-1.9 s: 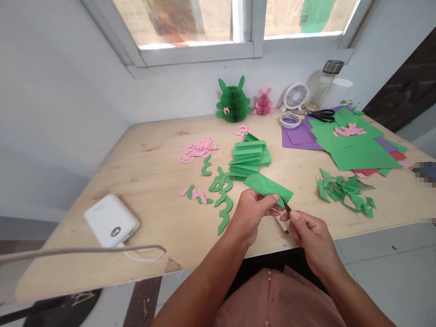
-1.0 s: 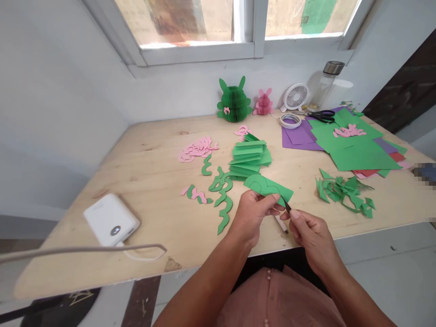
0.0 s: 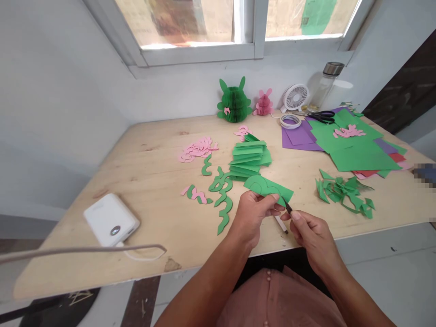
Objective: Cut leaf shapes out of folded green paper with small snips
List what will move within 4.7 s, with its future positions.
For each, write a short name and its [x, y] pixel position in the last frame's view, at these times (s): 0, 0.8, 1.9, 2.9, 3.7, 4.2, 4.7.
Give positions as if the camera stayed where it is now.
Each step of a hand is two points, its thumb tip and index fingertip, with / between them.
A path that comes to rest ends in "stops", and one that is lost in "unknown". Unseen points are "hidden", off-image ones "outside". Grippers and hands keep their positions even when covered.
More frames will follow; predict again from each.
right hand: [291, 211]/[282, 223] [292, 211]/[284, 224] [292, 210]/[293, 231] [293, 211]/[287, 224] stops

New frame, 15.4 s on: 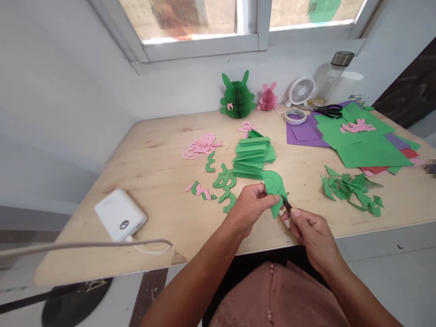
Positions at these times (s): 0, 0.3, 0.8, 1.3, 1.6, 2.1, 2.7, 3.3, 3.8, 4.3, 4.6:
left hand: [287, 198]/[286, 204] [288, 199]/[286, 205] [285, 198]/[284, 202] [283, 200]/[284, 201] [282, 199]/[283, 201] [281, 198]/[281, 201] [283, 198]/[283, 201] [283, 200]/[284, 202] [285, 201]/[285, 202] [281, 198]/[279, 200] [280, 197]/[275, 201]

